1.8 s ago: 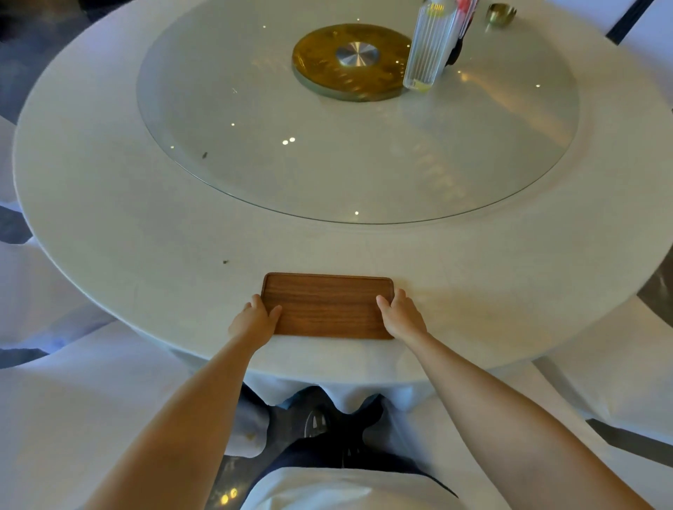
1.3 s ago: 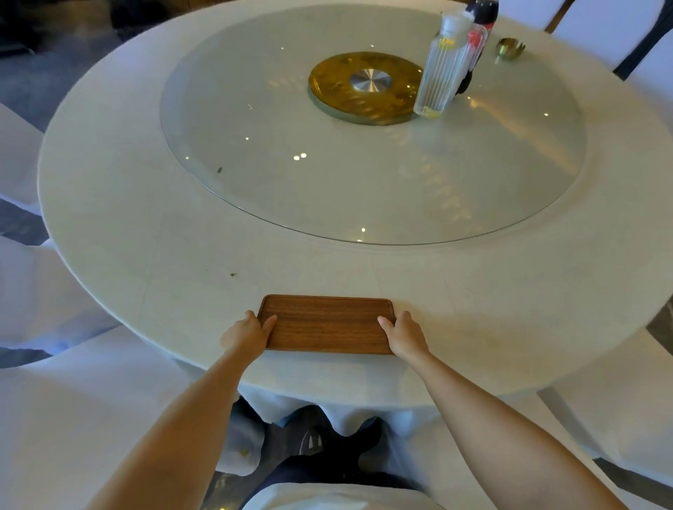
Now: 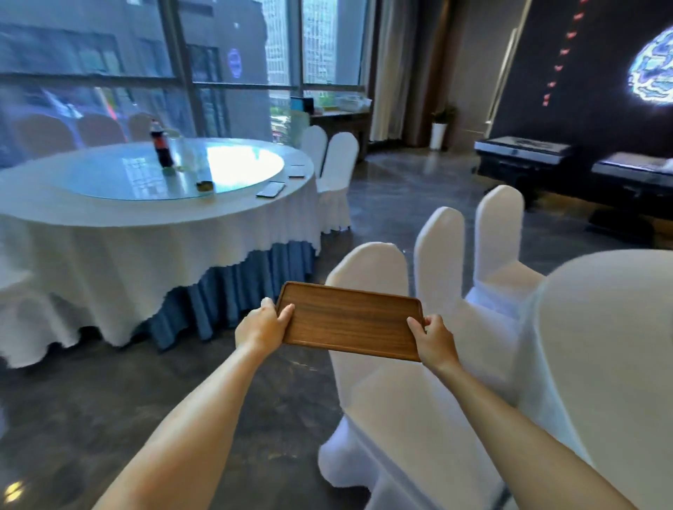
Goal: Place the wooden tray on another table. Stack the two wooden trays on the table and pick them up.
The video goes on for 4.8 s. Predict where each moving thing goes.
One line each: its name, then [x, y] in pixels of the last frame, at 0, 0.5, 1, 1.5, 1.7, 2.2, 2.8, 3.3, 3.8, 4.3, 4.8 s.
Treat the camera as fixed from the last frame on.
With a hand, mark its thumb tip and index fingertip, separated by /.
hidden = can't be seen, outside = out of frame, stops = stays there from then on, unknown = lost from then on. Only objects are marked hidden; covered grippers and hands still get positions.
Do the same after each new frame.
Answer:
wooden tray: [351, 321] [241, 275] [244, 209] [259, 190] [261, 178] [266, 175] [272, 183] [272, 186] [271, 187] [275, 181] [275, 181]
left hand: [288, 300]/[270, 312] [187, 268]/[174, 283] [208, 205]/[200, 216] [233, 187]/[228, 197] [237, 177]/[233, 187] [245, 178]/[245, 188] [255, 192]/[258, 201] [258, 196]/[262, 204] [258, 197]/[261, 206] [264, 175]/[265, 179] [289, 176]/[291, 184]
right hand: [409, 316]/[416, 324] [289, 263]/[301, 268] [279, 203]/[286, 209] [286, 185]/[291, 191] [286, 172]/[290, 178] [284, 168]/[287, 173] [279, 176]/[281, 181] [279, 182]/[277, 184] [279, 183]/[279, 185] [285, 168]/[283, 168] [299, 162]/[299, 163]

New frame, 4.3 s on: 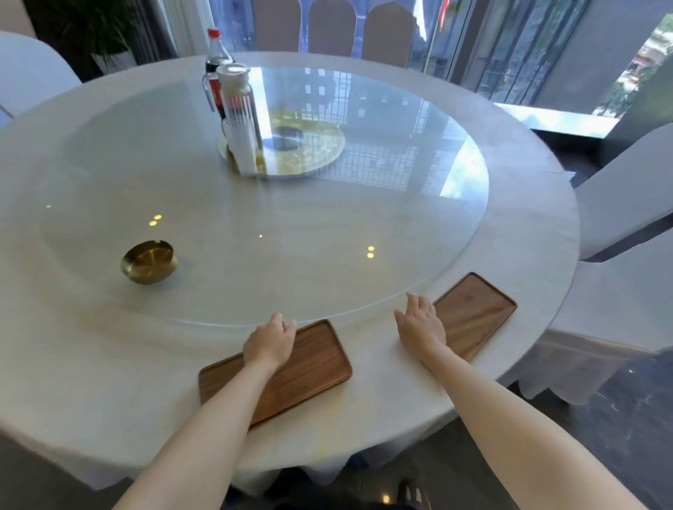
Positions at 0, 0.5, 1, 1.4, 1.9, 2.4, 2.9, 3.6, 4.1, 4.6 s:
wooden tray: [282, 373] [282, 373] [282, 373] [282, 373] [282, 373] hidden hidden [291, 418] [422, 379] outside
wooden tray: [469, 315] [455, 324] [450, 325] [406, 311] [289, 356] [274, 375] [277, 374] [286, 378] [423, 339] outside
wooden tray: hidden hidden hidden hidden hidden hidden hidden [291, 422] [424, 384] outside
left hand: [290, 320]/[283, 335] [405, 335]/[394, 357] [405, 335]/[390, 346] [345, 319]/[341, 336] [211, 367]/[212, 382] [200, 387]/[198, 396] [206, 386]/[204, 405] [232, 387]/[212, 402] [374, 320]/[348, 321] outside/[634, 302]
right hand: [401, 310]/[410, 296] [500, 287]/[505, 279] [500, 290]/[498, 295] [459, 277]/[458, 287] [354, 315]/[357, 329] [338, 332]/[346, 344] [336, 335]/[345, 344] [342, 346]/[349, 358] [500, 342]/[494, 354] outside

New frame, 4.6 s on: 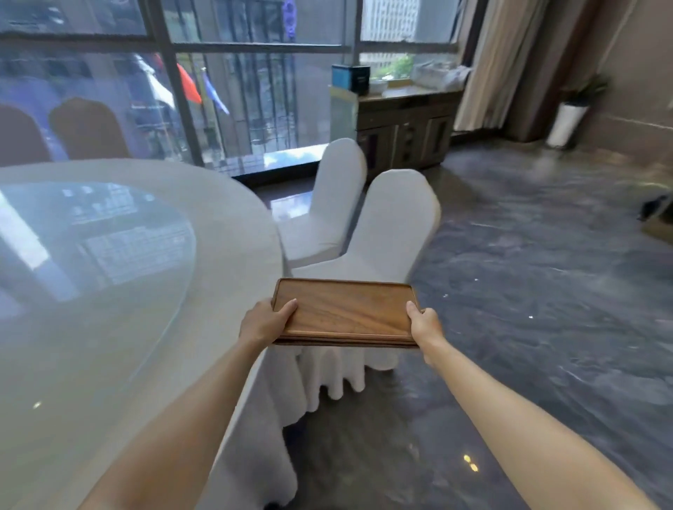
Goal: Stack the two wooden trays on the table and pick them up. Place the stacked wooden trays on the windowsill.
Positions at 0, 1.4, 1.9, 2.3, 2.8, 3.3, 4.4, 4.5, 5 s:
wooden tray: [345, 341] [524, 160] [523, 132] [503, 113] [484, 101] [462, 90] [418, 81] [415, 81] [402, 86]
wooden tray: [345, 309] [525, 148] [522, 124] [501, 107] [480, 98] [457, 87] [413, 81] [410, 81] [397, 87]
wooden tray: [345, 345] [522, 164] [521, 136] [501, 117] [481, 106] [459, 95] [415, 86] [412, 86] [400, 91]
left hand: [294, 297]/[283, 313] [503, 139]/[493, 149] [505, 116]/[496, 126] [486, 103]/[480, 111] [469, 94]/[464, 100] [449, 83]/[444, 89] [407, 79]/[404, 84] [404, 79]/[401, 84] [392, 85]/[389, 90]
right hand: [410, 300]/[410, 316] [565, 144]/[564, 156] [553, 119]/[551, 129] [525, 102]/[524, 108] [499, 93]/[498, 98] [471, 84]/[470, 89] [421, 78]/[421, 82] [417, 78]/[418, 81] [404, 84]/[404, 88]

